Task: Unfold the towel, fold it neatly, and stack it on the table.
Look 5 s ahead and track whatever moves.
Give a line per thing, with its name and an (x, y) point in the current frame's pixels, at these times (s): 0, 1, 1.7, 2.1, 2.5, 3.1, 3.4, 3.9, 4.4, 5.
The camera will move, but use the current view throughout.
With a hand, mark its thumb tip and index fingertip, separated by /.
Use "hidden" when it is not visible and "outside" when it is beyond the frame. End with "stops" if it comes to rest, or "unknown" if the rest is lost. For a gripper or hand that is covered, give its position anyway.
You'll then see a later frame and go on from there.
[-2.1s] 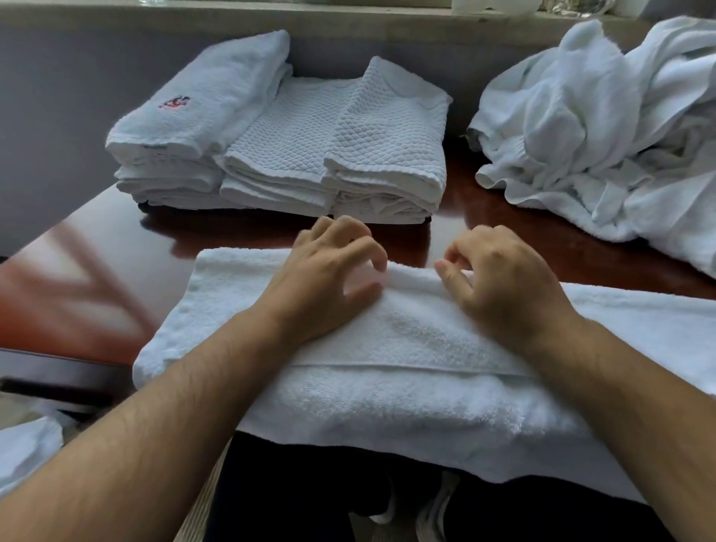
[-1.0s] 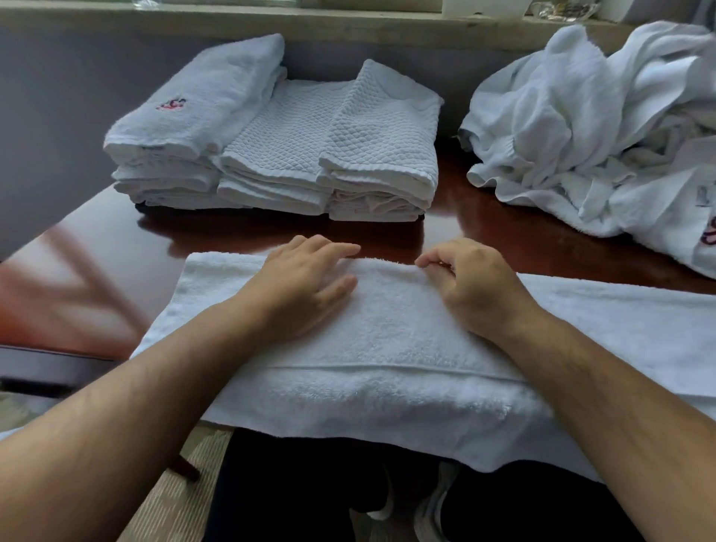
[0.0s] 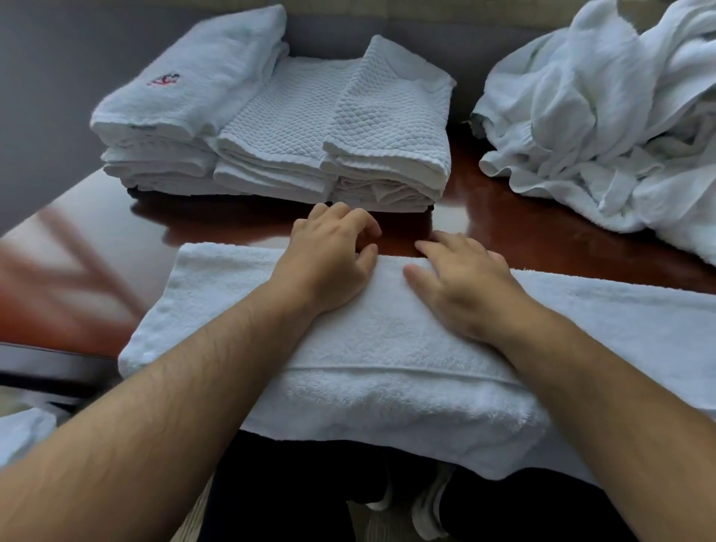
white towel with purple flower: (431, 363) (406, 331) (418, 325) (407, 340) (410, 310) (426, 270) (447, 273) (490, 302) (491, 271) (475, 269)
left hand: (375, 242)/(377, 229) (210, 236)/(186, 235) (155, 282)/(104, 273) (124, 336)/(100, 288) (103, 344)/(150, 300) (203, 194)/(184, 234) (223, 213)/(218, 198) (356, 274)/(358, 268) (382, 212)/(359, 220) (311, 216)/(274, 207)
right hand: (409, 256)/(416, 240) (326, 251)/(335, 236) (241, 333)/(266, 281) (266, 394)/(251, 335) (279, 321)/(283, 323) (320, 307)/(322, 283) (349, 318)/(341, 278) (504, 361)/(478, 278) (534, 248)/(542, 266) (504, 241)/(521, 255)

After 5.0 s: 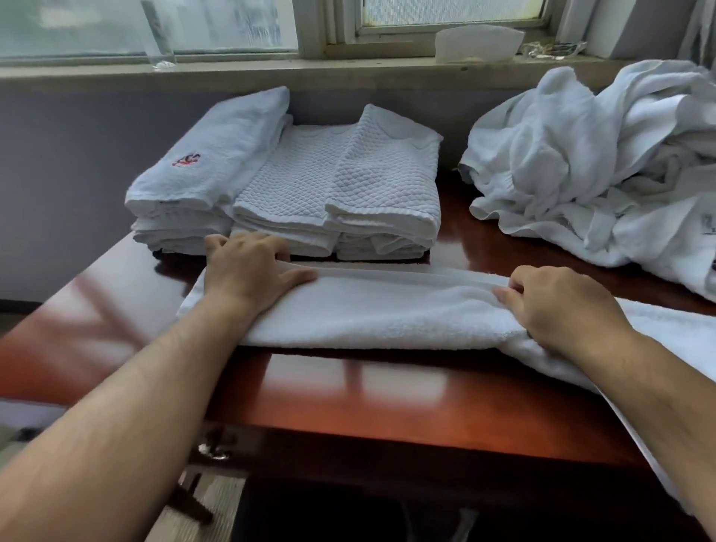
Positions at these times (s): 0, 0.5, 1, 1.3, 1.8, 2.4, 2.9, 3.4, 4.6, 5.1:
white towel with purple flower: (470, 311) (502, 323) (430, 319) (472, 327) (499, 330) (518, 329) (527, 343) (533, 341) (506, 345) (469, 333)
left hand: (316, 270)/(283, 263) (498, 295)/(490, 267) (560, 306)/(536, 315) (670, 323)/(638, 327) (692, 309)/(646, 322) (690, 294)/(645, 317) (714, 336)/(666, 338) outside/(675, 339) (493, 291)/(465, 288) (408, 279)/(399, 267)
right hand: (494, 284)/(512, 295) (538, 333)/(531, 286) outside outside outside outside outside outside (586, 320)/(591, 323) (499, 321)/(506, 290)

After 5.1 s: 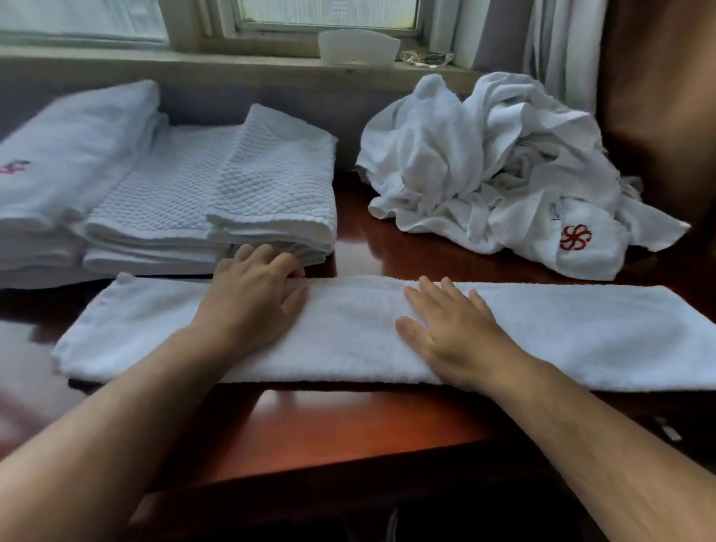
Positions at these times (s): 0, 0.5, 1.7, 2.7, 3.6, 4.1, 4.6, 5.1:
white towel with purple flower: (375, 332) (370, 324) (366, 387) (502, 342) (609, 335) (599, 334) (542, 366) (498, 389)
left hand: (308, 286)/(299, 274) (137, 322)/(112, 295) (258, 241)/(215, 165) (322, 296)/(322, 253) (537, 331)/(527, 281) (527, 341)/(509, 285) (451, 340)/(460, 294) (375, 325)/(365, 310)
right hand: (399, 317)/(405, 284) (249, 336)/(268, 287) (352, 215)/(284, 269) (378, 289)/(339, 313) (686, 295)/(675, 297) (577, 286)/(568, 269) (534, 333)/(544, 321) (433, 320)/(442, 284)

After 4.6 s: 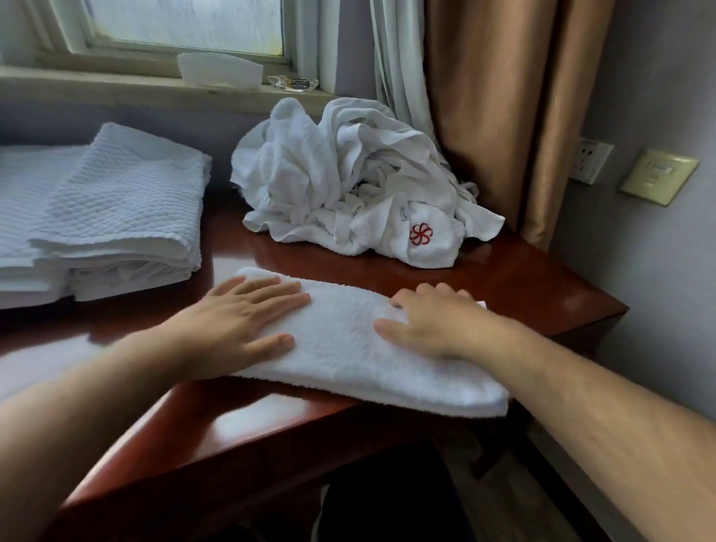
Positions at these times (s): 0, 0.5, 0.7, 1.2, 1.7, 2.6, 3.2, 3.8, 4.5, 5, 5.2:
white towel with purple flower: (352, 341) (328, 364) (319, 365) (71, 365) outside outside outside (143, 132) stops
white towel with red flower: (405, 229) (405, 229) (405, 229) (405, 229) (405, 229) (405, 229) (405, 229) (405, 229) (405, 229) (403, 236) (408, 245)
left hand: (293, 334)/(312, 293) (228, 332)/(219, 319) (203, 301)/(212, 268) outside outside/(2, 293) outside (3, 201)/outside (23, 192)/(22, 185) (305, 233)/(305, 221) (304, 250)/(300, 224) (306, 249)/(304, 224)
right hand: (376, 318)/(395, 308) (288, 319)/(304, 286) (273, 313)/(281, 297) (118, 257)/(114, 251) (38, 131)/(60, 138) (46, 134)/(50, 140) (41, 155)/(51, 171) (155, 170)/(165, 163) (353, 223)/(348, 229) (397, 215)/(412, 203) (404, 221)/(418, 217)

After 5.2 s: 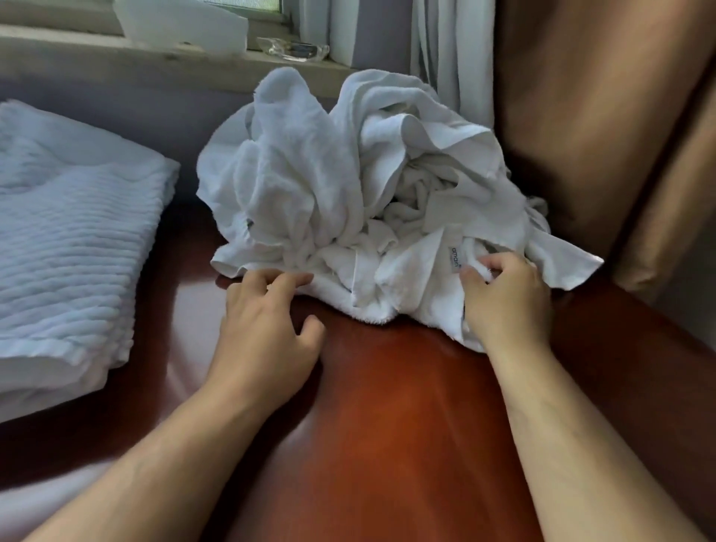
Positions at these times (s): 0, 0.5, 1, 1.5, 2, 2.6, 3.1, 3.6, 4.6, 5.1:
white towel with red flower: (453, 285) (362, 367) (365, 395) (371, 396) (383, 396) (381, 403) (400, 423) (383, 423) (364, 431) (337, 456)
left hand: (311, 315)/(308, 271) (284, 252)/(324, 247) (294, 261)/(355, 286) (347, 295)/(352, 289) (341, 297)/(344, 267) (308, 259)/(335, 237) (275, 249)/(303, 228) (277, 251)/(305, 231) (292, 256)/(332, 267) (292, 249)/(322, 248)
right hand: (462, 266)/(480, 257) (383, 304)/(369, 309) (376, 312)/(356, 306) (390, 251)/(374, 285) (390, 287)/(374, 280) (356, 272)/(341, 294) (420, 398)/(360, 395) (325, 329)/(328, 289) (382, 348)/(355, 382) (349, 425)/(297, 415)

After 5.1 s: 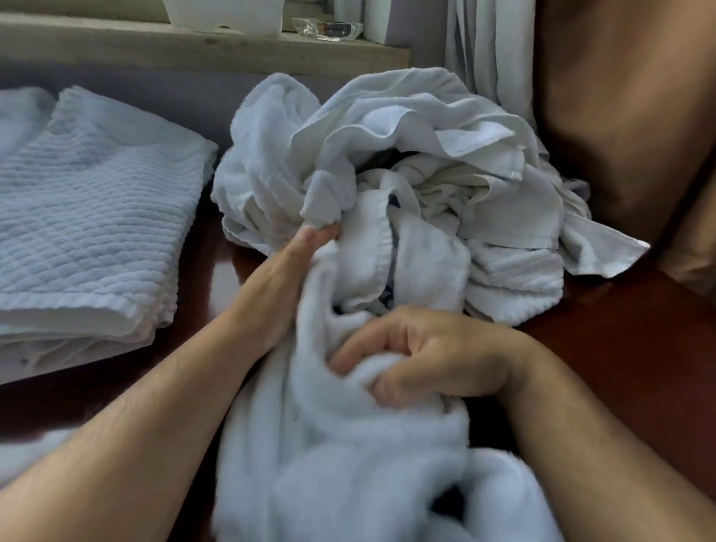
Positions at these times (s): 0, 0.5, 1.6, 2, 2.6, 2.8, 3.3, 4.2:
white towel with red flower: (358, 425) (336, 438) outside (200, 350) outside (258, 481) (208, 499) outside
left hand: (321, 224)/(349, 225) (270, 269)/(284, 252) outside/(131, 309) unknown
right hand: (370, 390)/(321, 376) (340, 348)/(309, 337) outside/(287, 541) unknown

